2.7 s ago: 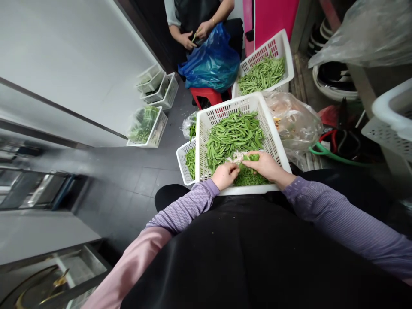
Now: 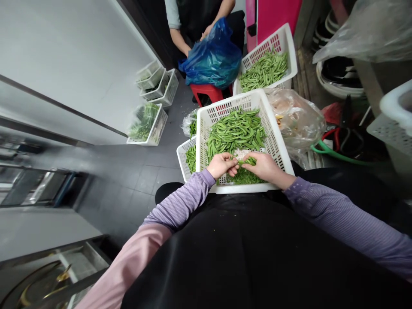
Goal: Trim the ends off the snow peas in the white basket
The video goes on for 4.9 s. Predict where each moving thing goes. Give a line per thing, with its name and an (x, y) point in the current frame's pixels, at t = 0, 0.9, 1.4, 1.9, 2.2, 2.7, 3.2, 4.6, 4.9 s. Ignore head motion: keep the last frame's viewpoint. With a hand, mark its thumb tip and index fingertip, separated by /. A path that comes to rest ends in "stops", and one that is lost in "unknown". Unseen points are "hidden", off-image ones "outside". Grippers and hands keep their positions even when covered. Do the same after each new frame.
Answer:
bunch of green snow peas: (250, 161) (261, 155) (257, 157) (274, 147) (268, 153) (254, 157) (254, 158) (258, 155) (256, 159)
single snow pea pod: (238, 161) (248, 156) (246, 159) hidden hidden hidden hidden hidden hidden
left hand: (239, 161)/(237, 163) (243, 162)/(245, 166) (243, 158)/(245, 165) (218, 181)/(222, 182) (225, 172)/(228, 171) (243, 156)/(243, 156) (238, 155)/(240, 156) (243, 156)/(241, 161) (229, 177)/(234, 171)
right hand: (243, 165)/(243, 163) (248, 153)/(251, 151) (248, 154)/(250, 154) (269, 132)/(268, 135) (257, 145)/(257, 141) (245, 161)/(246, 159) (245, 159)/(246, 157) (247, 149)/(251, 151) unknown

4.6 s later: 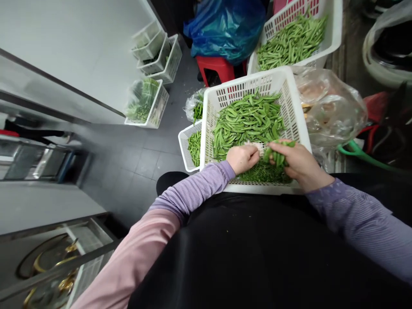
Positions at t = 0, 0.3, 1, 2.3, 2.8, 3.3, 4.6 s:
bunch of green snow peas: (278, 154) (276, 160) (271, 172) (280, 176) (268, 163) (287, 152) (277, 176)
left hand: (257, 153)/(254, 158) (235, 172)/(241, 166) (253, 148)/(251, 151) (241, 159)/(247, 151) (254, 160)/(253, 166) (229, 165)/(233, 163) (254, 167)/(253, 173)

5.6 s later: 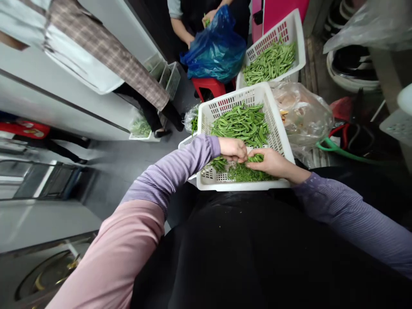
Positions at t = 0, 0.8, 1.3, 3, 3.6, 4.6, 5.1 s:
bunch of green snow peas: (255, 159) (271, 148) (255, 155) (282, 141) (256, 168) (260, 172) (262, 170)
left hand: (248, 159)/(240, 162) (229, 162)/(230, 161) (243, 153)/(243, 154) (221, 167)/(225, 166) (243, 154)/(237, 155) (240, 164)/(238, 168) (237, 157)/(243, 152)
right hand: (245, 165)/(247, 160) (258, 139)/(262, 139) (248, 159)/(246, 154) (276, 128)/(274, 127) (242, 163)/(243, 159) (247, 166)/(247, 163) (247, 165)/(251, 163)

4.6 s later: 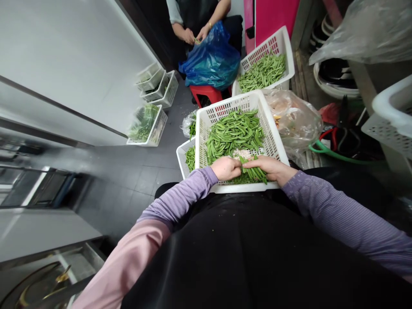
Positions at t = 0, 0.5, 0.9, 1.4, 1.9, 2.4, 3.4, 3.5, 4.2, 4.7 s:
bunch of green snow peas: (256, 173) (257, 171) (248, 165) (293, 133) (269, 146) (250, 157) (256, 152) (249, 161) (262, 154) (249, 167)
left hand: (236, 166)/(234, 170) (233, 160)/(239, 155) (231, 169)/(232, 172) (236, 178)/(243, 176) (222, 173)/(225, 171) (242, 158)/(242, 158) (234, 165)/(232, 168) (235, 166)/(232, 168) (214, 168)/(215, 168) (241, 170)/(238, 169)
right hand: (242, 168)/(243, 165) (243, 167)/(246, 165) (241, 171)/(243, 166) (286, 121)/(283, 122) (263, 137)/(262, 135) (244, 162)/(243, 157) (247, 155)/(245, 151) (245, 161)/(242, 158) (256, 144)/(256, 142) (238, 164)/(240, 159)

